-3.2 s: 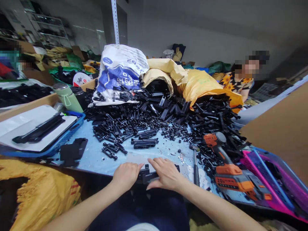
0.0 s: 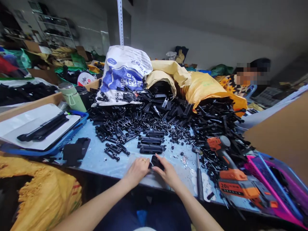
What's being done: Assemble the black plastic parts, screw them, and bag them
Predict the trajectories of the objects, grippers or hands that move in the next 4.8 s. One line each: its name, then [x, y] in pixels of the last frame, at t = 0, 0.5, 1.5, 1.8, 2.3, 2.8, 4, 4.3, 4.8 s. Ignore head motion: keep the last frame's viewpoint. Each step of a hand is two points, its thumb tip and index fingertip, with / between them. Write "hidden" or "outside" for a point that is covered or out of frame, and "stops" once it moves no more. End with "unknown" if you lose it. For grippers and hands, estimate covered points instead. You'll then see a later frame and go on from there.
black plastic channel housing: [157, 162] [161, 169] [162, 155] [160, 169] [159, 169] [156, 165] [156, 166] [162, 162] [162, 162]
short black plastic link: [150, 166] [147, 163] [154, 157] [147, 161] hidden hidden hidden [153, 175] [153, 175]
left hand: [148, 165]/[148, 161] [151, 163]/[153, 154] [151, 159]/[153, 150] [149, 170]/[153, 158] [145, 168]/[153, 165] [144, 166]/[152, 162] [161, 180]/[158, 169] [174, 160]/[176, 154] [157, 150]/[157, 149]
right hand: [154, 168]/[155, 155] [158, 158]/[155, 150] [153, 163]/[153, 149] [170, 142]/[169, 138] [198, 125]/[197, 124] [195, 125]/[197, 123] [167, 177]/[170, 174] [171, 177]/[173, 173] [181, 156]/[177, 153]

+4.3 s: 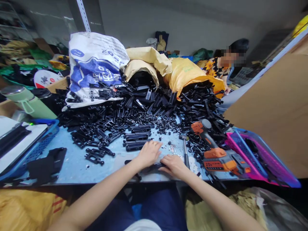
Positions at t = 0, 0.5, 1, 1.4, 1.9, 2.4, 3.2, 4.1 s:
black plastic channel housing: [134, 162] [134, 162] [137, 163] [138, 163] [140, 165] [144, 197] [140, 175] [140, 167]
short black plastic link: [137, 176] [137, 176] [133, 173] [134, 173] [136, 185] [138, 205] hidden hidden
long black plastic arm: [158, 167] [158, 168] [158, 168] [158, 168] [157, 169] [159, 201] [158, 167] [146, 166]
left hand: [160, 152]/[162, 146] [141, 146]/[142, 145] [129, 159]/[129, 159] [130, 165]/[134, 159] [150, 171]/[149, 159] [138, 187]/[144, 195] [139, 160]/[135, 168] [148, 177]/[148, 162]
right hand: [159, 169]/[162, 165] [168, 147]/[164, 144] [156, 163]/[150, 161] [156, 167]/[151, 160] [157, 171]/[157, 160] [168, 180]/[159, 188] [143, 182]/[144, 167] [152, 139]/[150, 139]

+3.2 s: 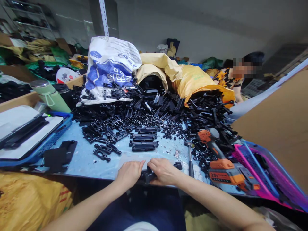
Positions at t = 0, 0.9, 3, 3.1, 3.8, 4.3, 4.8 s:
black plastic channel housing: [147, 175] [147, 168] [141, 152] stops
long black plastic arm: [166, 170] [155, 167] hidden hidden hidden hidden hidden
left hand: [145, 161]/[141, 169] [153, 179]/[154, 164] unknown
right hand: [148, 184]/[150, 168] [159, 142]/[157, 141] [155, 173]/[154, 157] [155, 173]/[157, 158] [159, 172]/[161, 163] stops

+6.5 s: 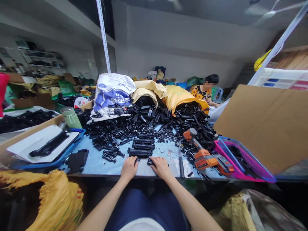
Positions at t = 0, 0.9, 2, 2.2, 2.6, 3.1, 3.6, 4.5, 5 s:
black plastic channel housing: [151, 162] [155, 154] [142, 163] [144, 165] [143, 164] [145, 160] [139, 165] stops
short black plastic link: [137, 160] [146, 156] [133, 162] [133, 164] hidden hidden hidden hidden hidden
long black plastic arm: hidden hidden hidden hidden hidden hidden [157, 157] [154, 165] [155, 163]
left hand: [137, 161]/[138, 157] [148, 155]/[150, 150] [133, 157]/[131, 155] [136, 162]/[132, 159] [143, 164]/[151, 162] [146, 158]/[150, 156] [145, 163]/[147, 160] [152, 172]/[150, 159] [153, 167]/[152, 159]
right hand: [152, 164]/[151, 157] [153, 156]/[150, 147] [151, 158]/[150, 160] [152, 161]/[152, 163] [181, 161]/[179, 160] [169, 125]/[170, 128] [160, 167]/[157, 168] [156, 168]/[159, 167] [156, 165]/[159, 164]

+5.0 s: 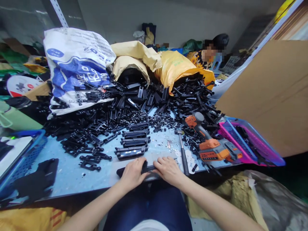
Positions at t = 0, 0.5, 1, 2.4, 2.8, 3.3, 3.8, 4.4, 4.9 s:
black plastic channel housing: [132, 169] [142, 163] [142, 163] [142, 163] [144, 164] [142, 165] [136, 168] [137, 169] [157, 199]
long black plastic arm: [153, 168] [162, 169] [162, 169] [162, 169] [160, 167] [159, 168] [164, 167] [166, 170] [167, 204]
left hand: [149, 172]/[147, 161] [159, 130]/[158, 130] [124, 158]/[128, 157] [128, 165]/[133, 160] [150, 171]/[150, 160] [154, 173]/[152, 162] [134, 175]/[134, 179] [134, 175]/[134, 175] [145, 188]/[146, 192]
right hand: [154, 169]/[157, 165] [166, 142]/[165, 140] [171, 133]/[169, 133] [153, 160]/[153, 159] [156, 170]/[153, 157] [159, 172]/[153, 162] [129, 172]/[124, 164] [138, 177]/[135, 163] [168, 200]/[168, 195]

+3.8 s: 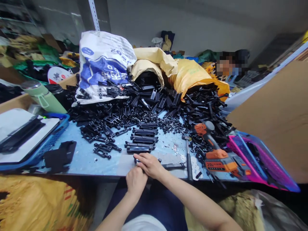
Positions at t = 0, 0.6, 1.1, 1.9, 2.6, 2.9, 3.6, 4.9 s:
orange and grey cordless driver: [217, 149] [217, 149] [217, 149] [217, 149] [204, 135] [158, 114] [144, 121] [131, 147]
black plastic channel housing: [142, 164] [143, 165] [162, 195] [139, 164] stops
long black plastic arm: [171, 166] [173, 170] [174, 198] hidden hidden hidden hidden hidden
left hand: [141, 170]/[140, 173] [141, 169]/[141, 169] [155, 180]/[154, 186] [158, 132]/[151, 127] [161, 140]/[153, 130] [161, 141]/[152, 130] [162, 142]/[153, 130] [157, 156]/[151, 147]
right hand: [138, 165]/[134, 156] [146, 171]/[144, 157] [176, 194]/[174, 192] [202, 138]/[206, 140] [189, 130]/[188, 126] [149, 118]/[152, 117] [143, 129]/[145, 129] [133, 157]/[137, 153]

